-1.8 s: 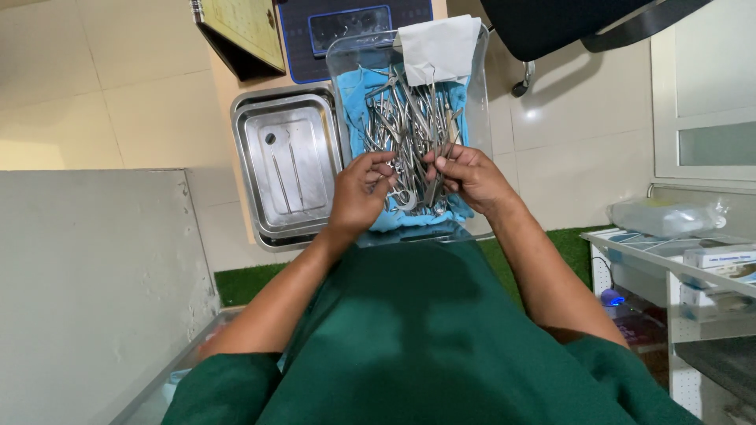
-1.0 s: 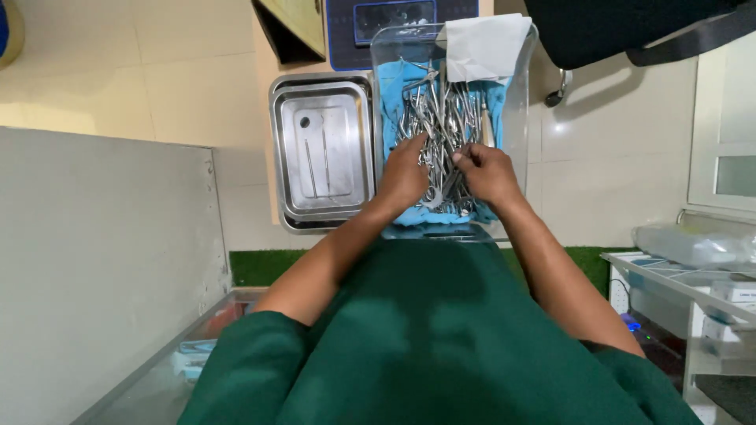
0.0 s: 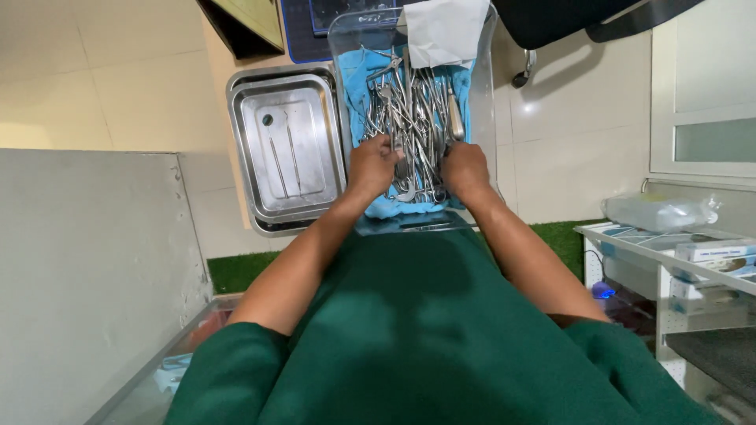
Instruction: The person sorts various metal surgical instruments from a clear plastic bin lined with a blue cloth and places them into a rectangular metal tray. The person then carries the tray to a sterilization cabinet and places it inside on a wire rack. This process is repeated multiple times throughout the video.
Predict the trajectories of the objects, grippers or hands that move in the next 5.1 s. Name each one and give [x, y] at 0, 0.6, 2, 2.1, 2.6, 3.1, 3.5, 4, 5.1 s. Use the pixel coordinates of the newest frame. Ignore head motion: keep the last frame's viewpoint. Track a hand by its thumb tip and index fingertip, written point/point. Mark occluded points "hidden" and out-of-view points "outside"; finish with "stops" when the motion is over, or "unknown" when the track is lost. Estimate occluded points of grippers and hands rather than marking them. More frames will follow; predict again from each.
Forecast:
steel dental tweezers: hidden hidden [430, 145] [430, 145] [428, 137] [427, 160] [336, 174] [297, 131] [288, 145]
hooked dental explorer: hidden hidden [438, 135] [437, 134] [438, 115] [459, 103] [450, 104] [359, 112] [317, 141]
left hand: [401, 152]/[396, 142] [405, 160]/[396, 148] [432, 158]/[429, 144] [430, 160]/[427, 149] [426, 171]/[422, 153] [412, 204]/[420, 189] [344, 184]/[345, 170] [315, 163]/[300, 154] [298, 169]/[284, 152]
right hand: [448, 157]/[451, 158] [437, 159]/[445, 157] [439, 125]/[444, 134] [437, 124]/[443, 133] [441, 116]/[437, 119] [474, 85]/[466, 86] [462, 85]/[454, 85] [361, 111]/[358, 106] [315, 140]/[323, 133]

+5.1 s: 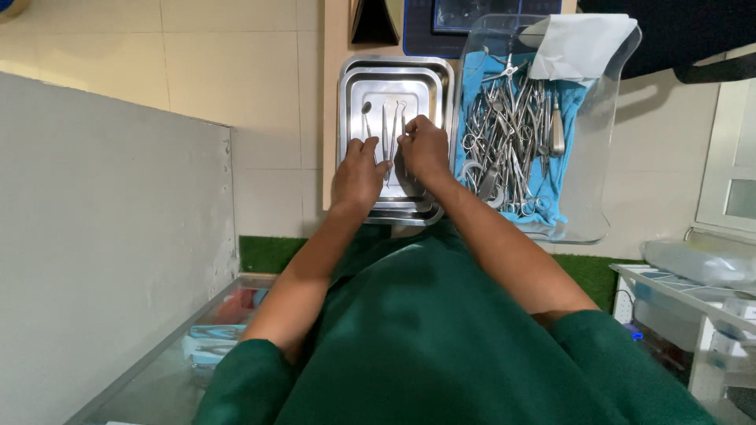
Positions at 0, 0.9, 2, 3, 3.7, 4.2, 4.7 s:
steel dental tweezers: [385, 139] [382, 139] [407, 150] [384, 137] [392, 145] stops
hooked dental explorer: [404, 139] [404, 140] [454, 167] [406, 138] stops
left hand: [387, 164]/[373, 145] [386, 153]/[378, 147] [396, 165]/[407, 168] [387, 149]/[378, 149] [351, 142]/[335, 136] [350, 145]/[336, 145] [346, 145]/[337, 144]
right hand: [401, 138]/[410, 132] [405, 144]/[412, 135] [463, 168]/[454, 154] [407, 144]/[414, 138] [392, 182]/[400, 173] [408, 154]/[425, 140] [411, 151]/[426, 133]

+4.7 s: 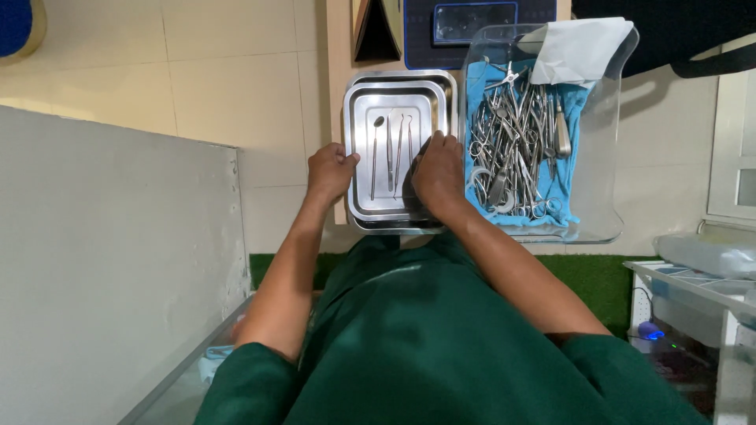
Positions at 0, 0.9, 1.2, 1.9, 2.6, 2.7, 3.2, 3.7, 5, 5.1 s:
rectangular steel tray: [393, 153] [454, 163] [591, 219] outside outside outside outside outside outside outside
left hand: [356, 156]/[347, 156] [401, 155]/[396, 147] [541, 203]/[550, 149] outside outside outside outside outside outside outside
right hand: [420, 159]/[434, 140] [504, 187]/[507, 179] [630, 262]/[636, 240] outside outside outside outside outside outside outside

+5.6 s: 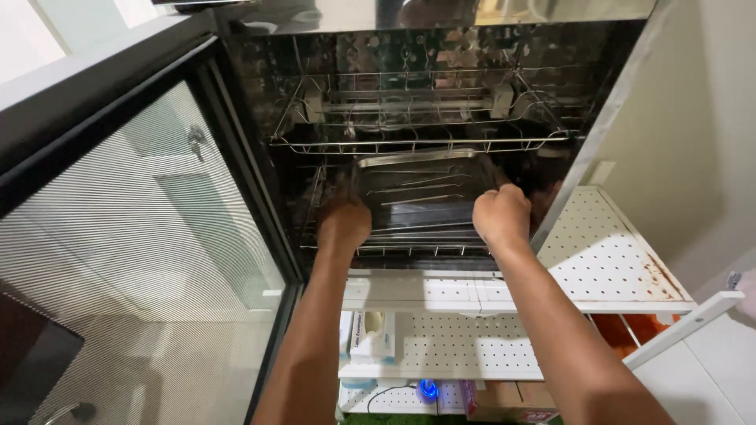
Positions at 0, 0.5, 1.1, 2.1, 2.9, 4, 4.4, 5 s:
left hand: [355, 199]/[344, 172] [355, 176]/[354, 165] [350, 169]/[346, 154] unknown
right hand: [494, 194]/[492, 200] [493, 187]/[496, 192] [485, 182]/[489, 191] outside unknown

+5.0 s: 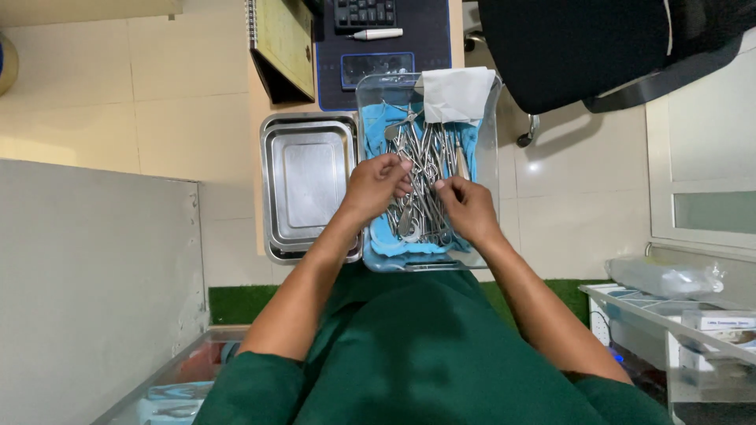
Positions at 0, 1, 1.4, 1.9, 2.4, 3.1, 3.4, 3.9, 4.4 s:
dental mouth mirror: [397, 163] [307, 182] [308, 187] stops
left hand: [408, 163]/[408, 172] [315, 190]/[312, 183] [310, 194]/[306, 192] [373, 183]/[371, 180] [416, 199]/[435, 171] [395, 195]/[406, 183] [391, 191]/[395, 185] [391, 191]/[393, 186] [417, 195]/[421, 183]
right hand: [440, 185]/[438, 190] [418, 200]/[419, 214] [434, 192]/[439, 203] [401, 216]/[417, 218] [448, 201]/[459, 190] [429, 224]/[437, 222] [437, 217]/[442, 216] [420, 204]/[425, 201] [434, 184]/[432, 183]

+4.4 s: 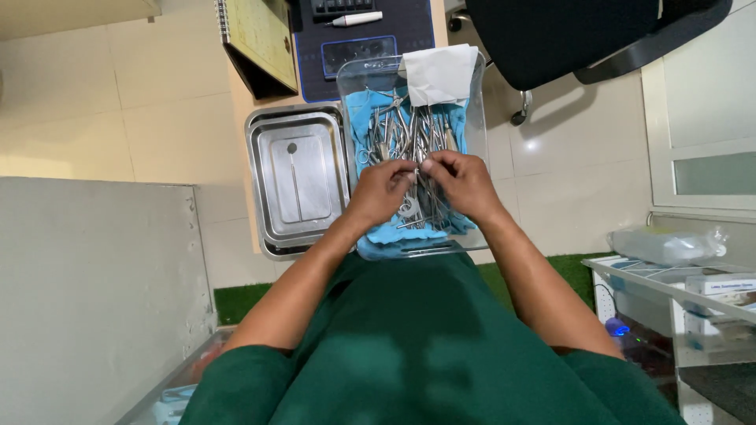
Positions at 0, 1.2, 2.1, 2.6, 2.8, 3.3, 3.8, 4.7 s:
thin dental probe: [416, 172] [348, 183] [306, 180] stops
slim steel dental instrument: hidden [396, 164] [411, 180] [430, 170] [439, 170] [409, 180] [406, 187] [392, 169]
left hand: [409, 180]/[412, 167] [361, 178]/[359, 173] [325, 179]/[320, 182] [355, 172]/[351, 170] [370, 177]/[367, 172] [398, 158]/[392, 150] [403, 169]/[398, 152] [394, 159]/[388, 144]
right hand: [424, 167]/[423, 166] [395, 151]/[391, 151] [407, 176]/[413, 181] [428, 163]/[428, 171] [439, 161]/[436, 168] [421, 200]/[421, 207] [413, 211]/[415, 219] [420, 200]/[416, 210]

